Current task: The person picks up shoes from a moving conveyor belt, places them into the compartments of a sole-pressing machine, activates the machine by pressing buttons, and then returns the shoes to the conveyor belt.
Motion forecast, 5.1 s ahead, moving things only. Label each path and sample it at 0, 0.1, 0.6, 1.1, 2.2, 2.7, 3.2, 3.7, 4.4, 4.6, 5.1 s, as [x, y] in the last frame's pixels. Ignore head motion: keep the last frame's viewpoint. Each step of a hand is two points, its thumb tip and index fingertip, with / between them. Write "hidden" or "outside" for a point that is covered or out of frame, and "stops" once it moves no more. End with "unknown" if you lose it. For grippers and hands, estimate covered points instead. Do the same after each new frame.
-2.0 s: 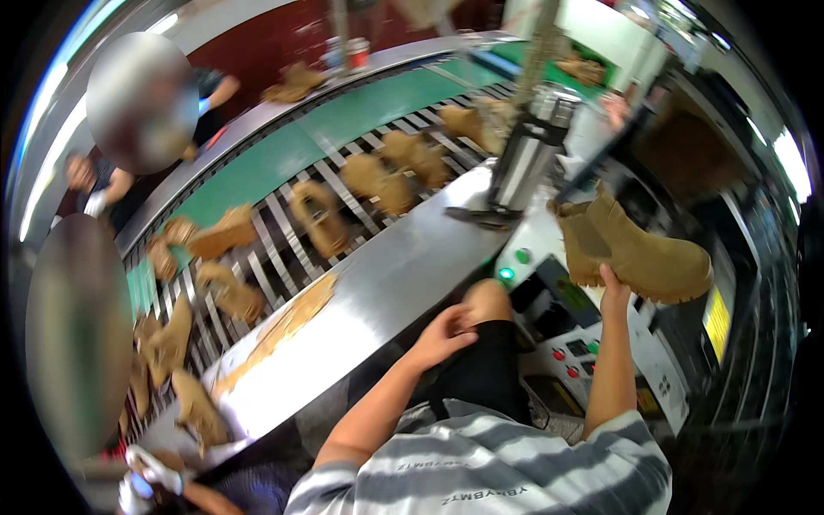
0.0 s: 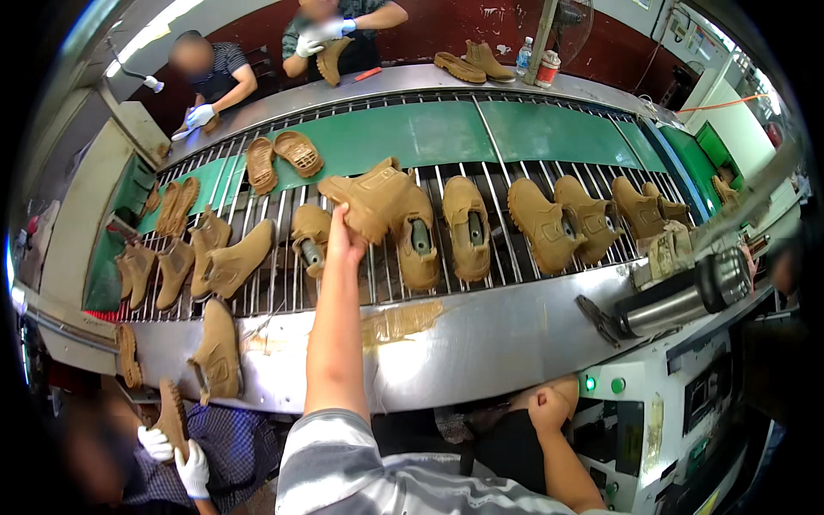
tan suede boot: [369, 200] [372, 233] [603, 443] [619, 471] [661, 428] [733, 407] [708, 392] stops
left hand: [345, 207]/[359, 201] [338, 252]/[361, 234] [519, 454]/[523, 436] [553, 476]/[554, 470] [610, 439]/[629, 414] [527, 363]/[522, 364] [527, 367]/[521, 368] [528, 364]/[521, 365] [527, 359]/[525, 358] [562, 370]/[561, 359] [543, 393]/[544, 395]
right hand: [537, 395]/[540, 397] [535, 394]/[538, 396] [621, 462]/[581, 414] [622, 500]/[628, 448] [662, 469]/[701, 421] [743, 400]/[759, 402] [720, 380]/[730, 396] [706, 385]/[720, 386] [700, 393]/[717, 390] [689, 438]/[704, 434] [689, 497]/[701, 502]

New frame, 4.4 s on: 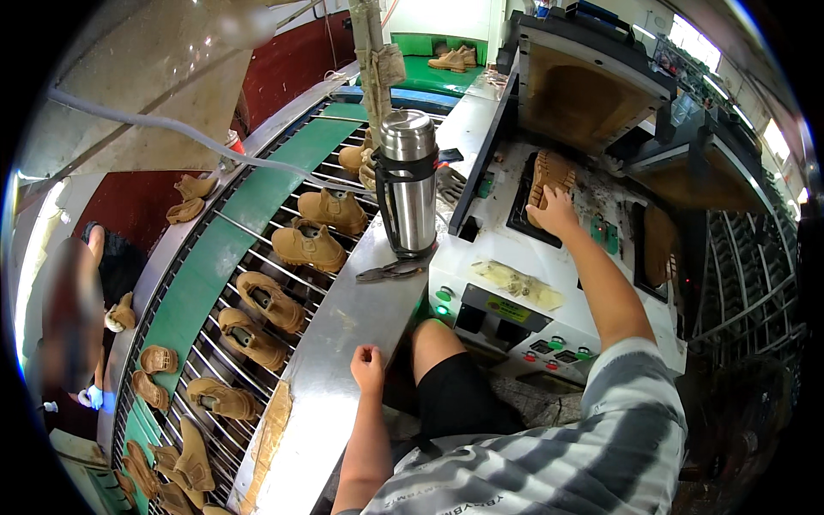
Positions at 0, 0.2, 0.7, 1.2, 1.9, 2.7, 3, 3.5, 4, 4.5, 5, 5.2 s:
tan suede boot: [550, 185] [559, 203] stops
tan suede boot: [658, 245] [658, 245] [661, 244] [691, 284] [324, 395] [343, 394] [312, 382] [236, 358] [251, 348] stops
tan suede boot: [221, 398] [221, 398] [221, 398] [221, 398] [221, 398] [221, 398] [213, 384] [265, 461] [256, 475] [419, 404] [529, 366] [596, 347]
left hand: [376, 348]/[376, 348] [400, 329]/[401, 320] [407, 355]/[416, 353] [407, 381]/[412, 377] [326, 432]/[319, 405] [286, 387]/[264, 402] [235, 368]/[223, 385] [307, 486]/[284, 484] [272, 491]/[260, 480] [365, 476]/[375, 465] [489, 411]/[487, 391] [538, 391]/[543, 375]
right hand: [531, 209]/[548, 187] [568, 241]/[580, 222] [648, 257]/[668, 242] [659, 298]/[682, 293] [376, 424]/[361, 383] [372, 403]/[368, 383] [323, 371]/[322, 363] [247, 368]/[246, 345] [305, 431]/[300, 403] [460, 379]/[410, 368] [545, 413]/[551, 320] [597, 394]/[617, 315]

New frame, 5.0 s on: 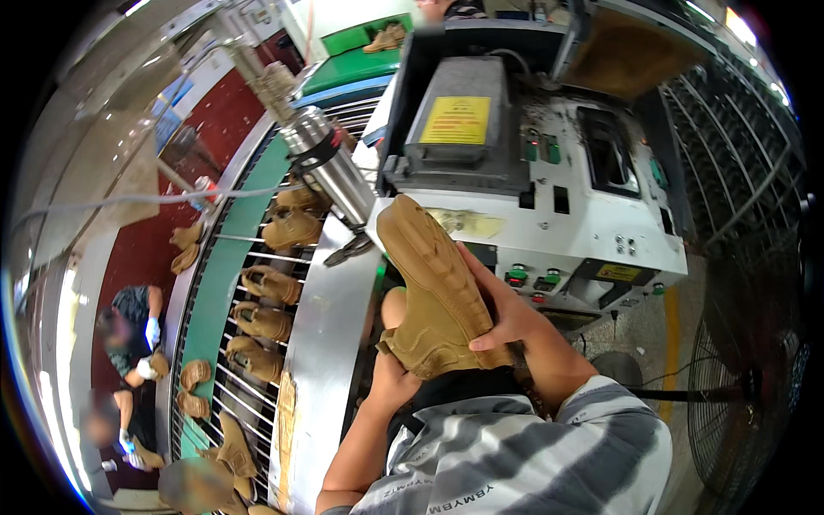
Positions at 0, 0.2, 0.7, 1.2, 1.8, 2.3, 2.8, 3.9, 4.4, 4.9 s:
tan suede boot: hidden hidden hidden hidden hidden [462, 161] [471, 122] [433, 172] [235, 412] [243, 368]
tan suede boot: [435, 294] [521, 258] [638, 127] [611, 145] stops
left hand: [435, 354]/[428, 334] [486, 324]/[488, 306] [467, 326]/[466, 328] [466, 322]/[466, 325] [501, 322]/[499, 321] [523, 296]/[524, 299] [334, 397]/[337, 396] [360, 369]/[348, 354] [245, 438]/[244, 422] [256, 372]/[245, 383]
right hand: [475, 344]/[462, 243] [540, 313]/[549, 217] [635, 126]/[653, 95] [601, 136]/[620, 121] [643, 199]/[646, 194] [621, 301]/[620, 306] [456, 125]/[486, 104] [417, 204]/[438, 181] [370, 326]/[360, 312] [404, 303]/[408, 301]

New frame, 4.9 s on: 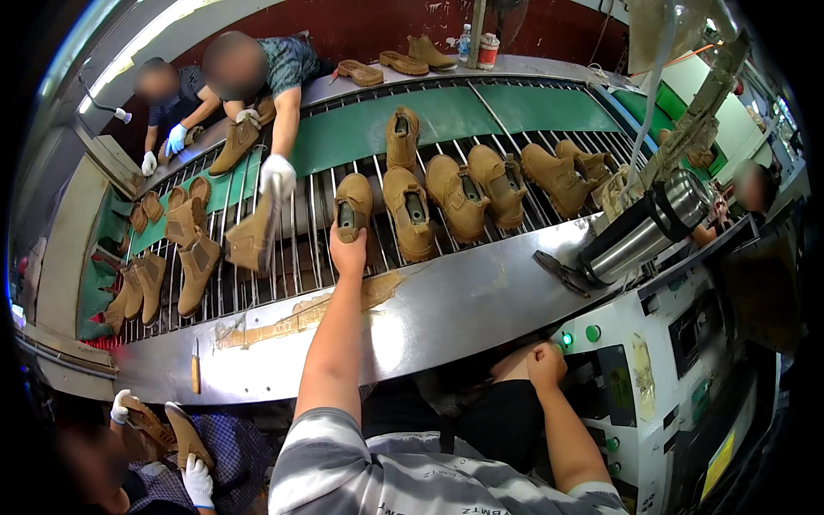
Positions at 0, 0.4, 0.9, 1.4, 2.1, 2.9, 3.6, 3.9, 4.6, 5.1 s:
tan suede boot: [402, 138] [402, 138] [404, 129] [391, 166] [554, 395] [543, 394] [612, 380] [701, 344] [699, 325] [703, 321]
left hand: [363, 228]/[338, 220] [396, 173]/[363, 157] [411, 139]/[397, 137] [369, 183]/[381, 177] [448, 438]/[477, 413] [483, 405]/[487, 401] [569, 400]/[581, 382] [502, 346]/[500, 350] [457, 325]/[454, 329] [478, 318]/[479, 316]
right hand: [534, 351]/[538, 354] [535, 352]/[538, 356] [544, 353]/[545, 355] [532, 346]/[535, 346] [563, 452]/[574, 385] [554, 471]/[599, 392] [629, 436]/[657, 379] [706, 372]/[732, 359] [705, 314]/[718, 328] [695, 336]/[708, 330]

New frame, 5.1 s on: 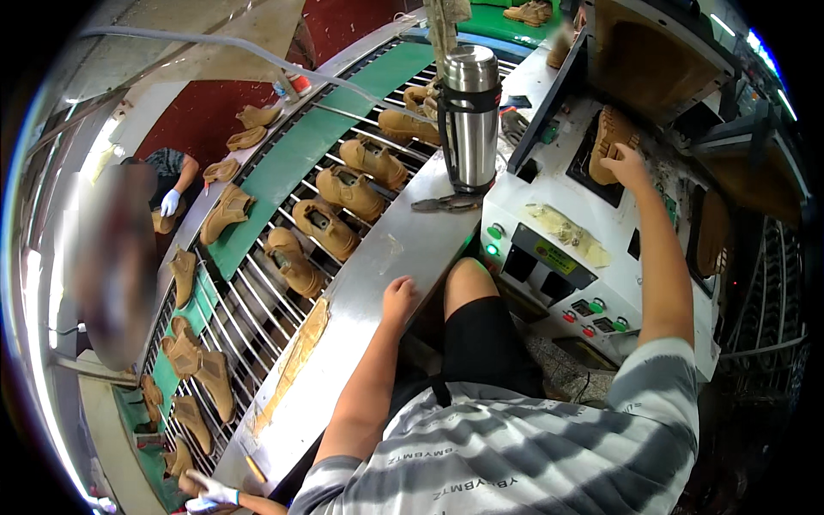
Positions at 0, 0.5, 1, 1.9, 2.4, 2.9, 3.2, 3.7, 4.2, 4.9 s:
tan suede boot: [711, 234] [711, 235] [713, 234] [644, 262] [344, 330] [277, 279] [288, 266] stops
tan suede boot: [225, 212] [225, 212] [225, 212] [225, 212] [225, 212] [225, 212] [225, 212] [225, 212] [235, 191] [294, 309]
left hand: [411, 281]/[415, 279] [476, 233]/[495, 236] [438, 282]/[455, 282] [528, 331]/[521, 277] [318, 365]/[321, 341] [289, 288]/[271, 291] [263, 274]/[243, 273] [268, 195]/[260, 206] [242, 209]/[244, 215] [255, 284]/[252, 310]
right hand: [607, 163]/[620, 148] [710, 248]/[724, 242] [717, 230]/[725, 227] [606, 296]/[609, 284] [415, 348]/[400, 324] [433, 296]/[429, 288] [421, 265]/[420, 262] [426, 264]/[427, 265] [421, 262]/[422, 262] [383, 295]/[362, 330]

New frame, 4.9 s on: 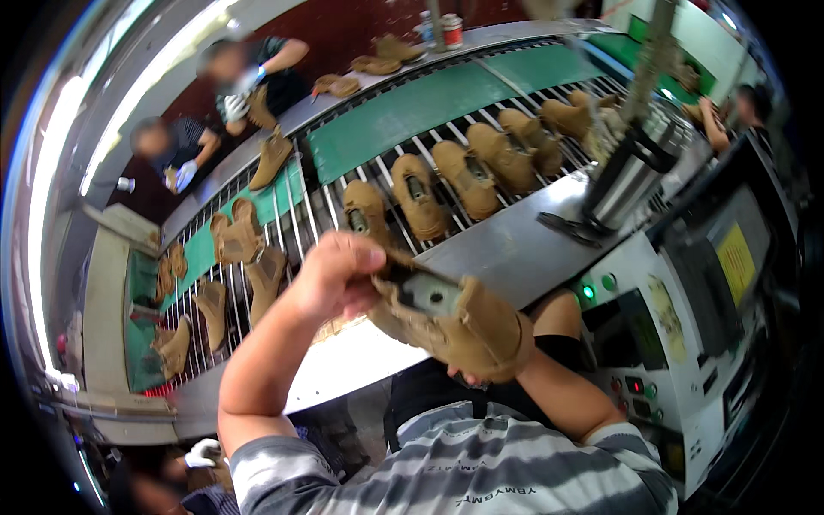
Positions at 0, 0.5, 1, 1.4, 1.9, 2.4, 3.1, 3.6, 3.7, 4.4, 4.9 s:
tan suede boot: [731, 270] [731, 270] [731, 270] [731, 270] [731, 270] [731, 270] [731, 270] [731, 270] [731, 270] [719, 252] [745, 268]
tan suede boot: [448, 319] [598, 409] [652, 383] [683, 413] [716, 445] [764, 375] [757, 375] [757, 376] [757, 376] hidden hidden
left hand: [377, 251]/[359, 281] [545, 391]/[516, 409] [568, 363]/[565, 368] [632, 401]/[651, 391] [640, 418]/[639, 418] [592, 375]/[589, 379] [593, 389]/[589, 387] [635, 412]/[633, 413] [626, 391]/[624, 392] [483, 310]/[485, 313] [480, 304]/[485, 309]
right hand: [485, 305]/[450, 334] [590, 378]/[559, 368] [643, 428]/[661, 363] [667, 462]/[701, 413] [711, 477]/[736, 449] [776, 373]/[781, 368] [747, 409]/[750, 409] [659, 487]/[649, 490] [623, 466]/[620, 468] [715, 245]/[740, 241] [717, 288]/[752, 299]

